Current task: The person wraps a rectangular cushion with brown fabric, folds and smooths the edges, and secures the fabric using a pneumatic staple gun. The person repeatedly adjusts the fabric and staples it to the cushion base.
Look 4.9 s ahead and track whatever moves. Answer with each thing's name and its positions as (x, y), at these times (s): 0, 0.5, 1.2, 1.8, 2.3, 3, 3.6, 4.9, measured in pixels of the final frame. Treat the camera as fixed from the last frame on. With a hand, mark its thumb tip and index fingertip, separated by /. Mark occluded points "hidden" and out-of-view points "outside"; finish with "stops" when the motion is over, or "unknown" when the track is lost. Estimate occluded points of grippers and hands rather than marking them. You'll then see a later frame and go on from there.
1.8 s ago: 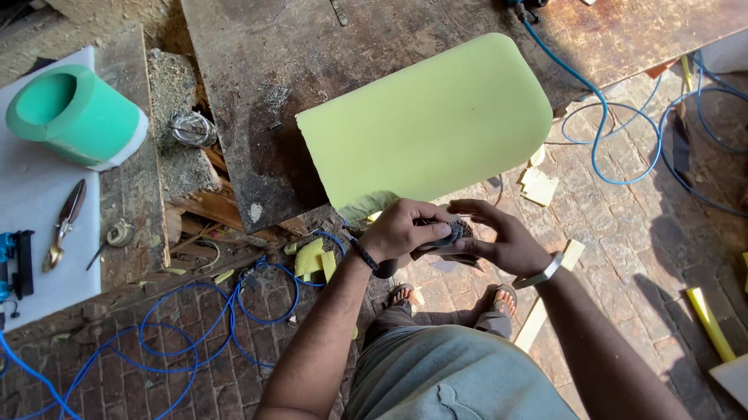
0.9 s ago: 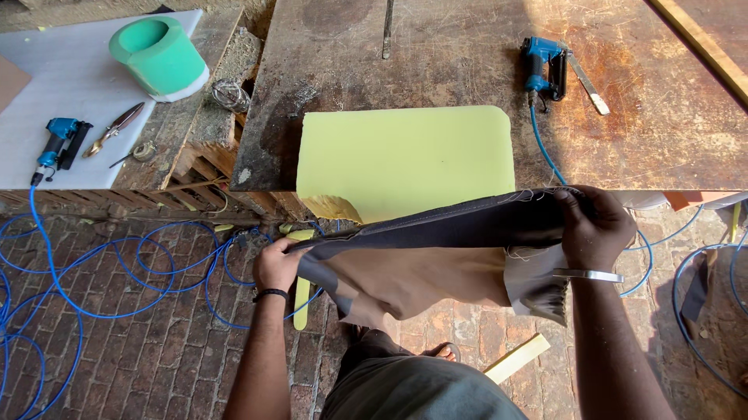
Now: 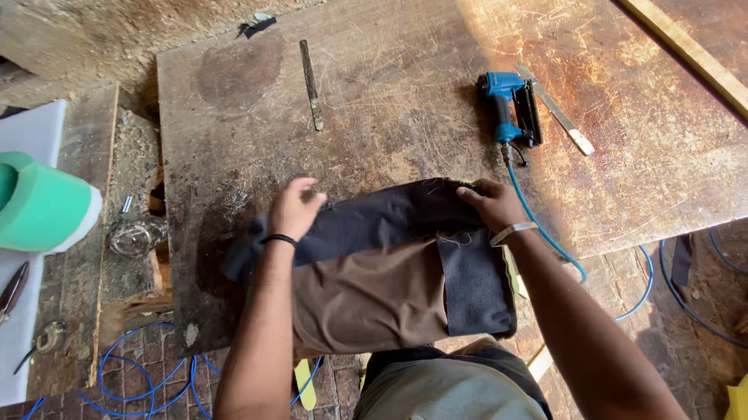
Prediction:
brown and grey fabric cover: (380, 274) (375, 283) (384, 279) (385, 277) (401, 276) (376, 283) (387, 282) (383, 280)
left hand: (325, 194)/(314, 179) (463, 207)/(452, 203) (459, 193)/(457, 192) (420, 177)/(414, 176) (469, 212)/(462, 211) (465, 196)/(456, 197) (464, 199)/(460, 198) (392, 193)/(376, 205)
right hand: (460, 192)/(468, 194) (472, 233)/(472, 238) (479, 199)/(483, 202) (483, 202)/(485, 205) (477, 219)/(478, 217) (481, 203)/(485, 205) (477, 204)/(476, 206) (480, 202)/(481, 209)

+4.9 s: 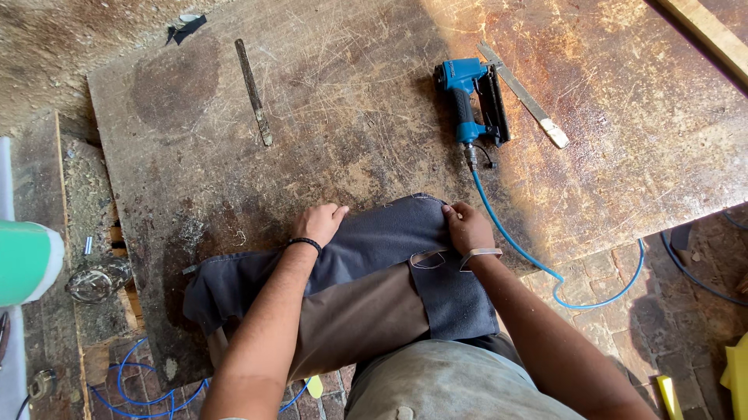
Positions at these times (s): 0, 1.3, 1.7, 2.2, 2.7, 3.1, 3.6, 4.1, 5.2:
brown and grey fabric cover: (348, 297) (350, 302) (349, 305) (366, 306) (336, 295) (345, 290) (345, 284) (350, 291) (349, 291)
left hand: (351, 203)/(337, 215) (442, 228)/(447, 202) (444, 228)/(446, 203) (449, 226)/(450, 199) (425, 223)/(403, 189) (285, 232)/(281, 221) (221, 232)/(222, 236) (241, 248)/(238, 246) (246, 251)/(250, 250)
right hand: (445, 206)/(448, 211) (442, 203)/(447, 206) (473, 282)/(480, 290) (484, 293)/(484, 307) (396, 221)/(399, 191) (334, 233)/(345, 190) (341, 236)/(353, 193) (319, 244)/(334, 217) (328, 242)/(338, 216)

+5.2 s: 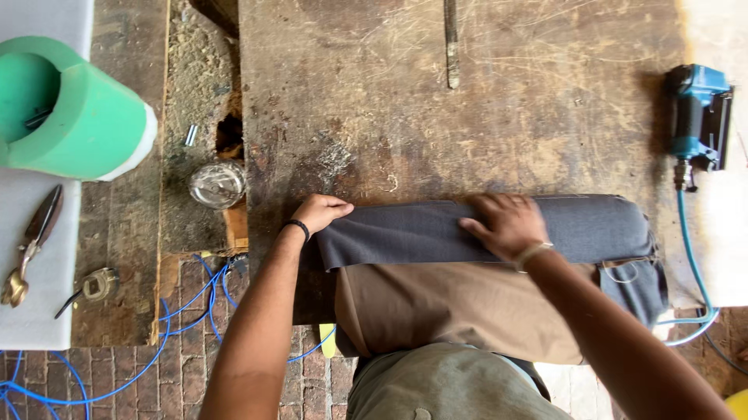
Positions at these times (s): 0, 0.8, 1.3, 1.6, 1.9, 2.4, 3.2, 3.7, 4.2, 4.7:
brown and grey fabric cover: (473, 280) (466, 270) (456, 267) (467, 265) (469, 271) (464, 266) (471, 276) (474, 276) (478, 275) (481, 277)
left hand: (358, 205)/(355, 203) (349, 277)/(322, 275) (306, 304)/(289, 300) (418, 252)/(413, 232) (429, 230)/(417, 210) (420, 165)/(428, 165) (440, 226)/(428, 217) (462, 205)/(456, 200) (449, 209)/(436, 209) (359, 220)/(352, 216)
right hand: (464, 223)/(473, 198) (418, 225)/(417, 182) (419, 245)/(410, 182) (462, 279)/(450, 253) (466, 282)/(473, 245) (464, 239)/(494, 202) (493, 199)/(490, 195) (469, 203)/(464, 198) stops

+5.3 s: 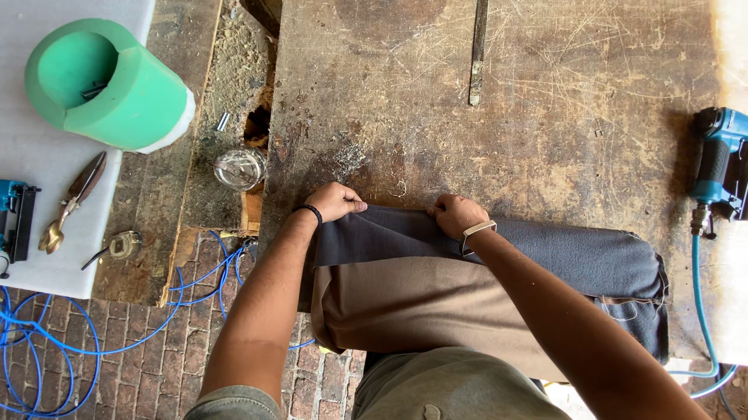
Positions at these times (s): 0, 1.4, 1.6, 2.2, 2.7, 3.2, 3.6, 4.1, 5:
left hand: (372, 207)/(368, 205) (462, 273)/(451, 226) (462, 268)/(446, 218) (462, 269)/(444, 217) (460, 269)/(442, 217) (459, 271)/(441, 219) (459, 270)/(441, 218) (453, 264)/(435, 215) (465, 286)/(456, 242)
right hand: (428, 208)/(436, 207) (455, 354)/(452, 354) (457, 335)/(444, 337) (457, 345)/(444, 351) (462, 342)/(448, 354) (535, 367)/(586, 378) (581, 385)/(581, 368) (557, 415)/(548, 400) (592, 382)/(611, 370)

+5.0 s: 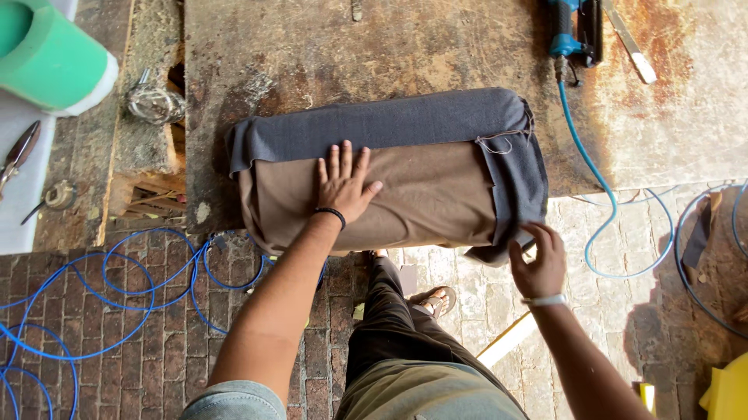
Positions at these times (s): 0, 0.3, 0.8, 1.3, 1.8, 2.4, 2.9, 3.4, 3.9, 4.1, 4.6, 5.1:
brown and grey fabric cover: (389, 177) (393, 177) (393, 179) (395, 185) (394, 180) (381, 195) (396, 204) (378, 201) (381, 197) (376, 200) (380, 196) (378, 206)
left hand: (383, 180)/(367, 142) (382, 225)/(367, 183) (266, 238)/(273, 249) (265, 240)/(261, 249) (270, 222)/(250, 203) (442, 207)/(451, 167) (500, 122)/(494, 107) (491, 125)/(491, 120) (489, 124)/(488, 120) (487, 125)/(485, 130) (487, 126)/(484, 129) (486, 136)/(486, 130)
right hand: (509, 239)/(521, 222) (396, 190)/(392, 154) (380, 188)/(380, 147) (366, 182)/(370, 145) (367, 265)/(345, 233) (472, 212)/(480, 193) (532, 143)/(545, 142) (501, 127)/(504, 129) (501, 126)/(504, 131) (506, 128)/(501, 137) (490, 134)/(496, 140) (493, 141)/(492, 145)

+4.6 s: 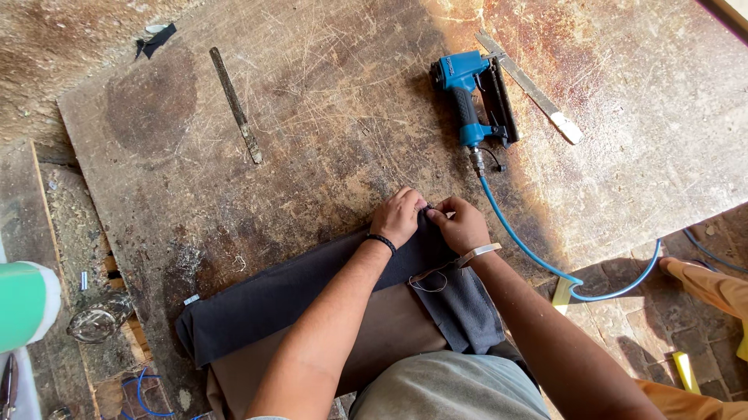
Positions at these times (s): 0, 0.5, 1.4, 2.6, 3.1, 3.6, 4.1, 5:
brown and grey fabric cover: (339, 315) (343, 317) (337, 317) (364, 309) (364, 306) (365, 307) (365, 313) (359, 313)
yellow-green foam cushion: hidden hidden hidden (293, 271) (216, 311) (212, 319) (183, 343) (217, 314)
left hand: (423, 199)/(422, 201) (428, 203)/(425, 195) (410, 273)/(419, 230) (416, 220)/(422, 216) (427, 226)/(428, 223) (421, 231)/(424, 231) (421, 253)/(420, 259) (437, 242)/(430, 232)
right hand: (428, 209)/(438, 210) (435, 207)/(437, 207) (446, 320)/(458, 280) (449, 237)/(443, 220) (455, 228)/(439, 219) (432, 242)/(428, 246) (433, 255)/(419, 264) (430, 233)/(413, 226)

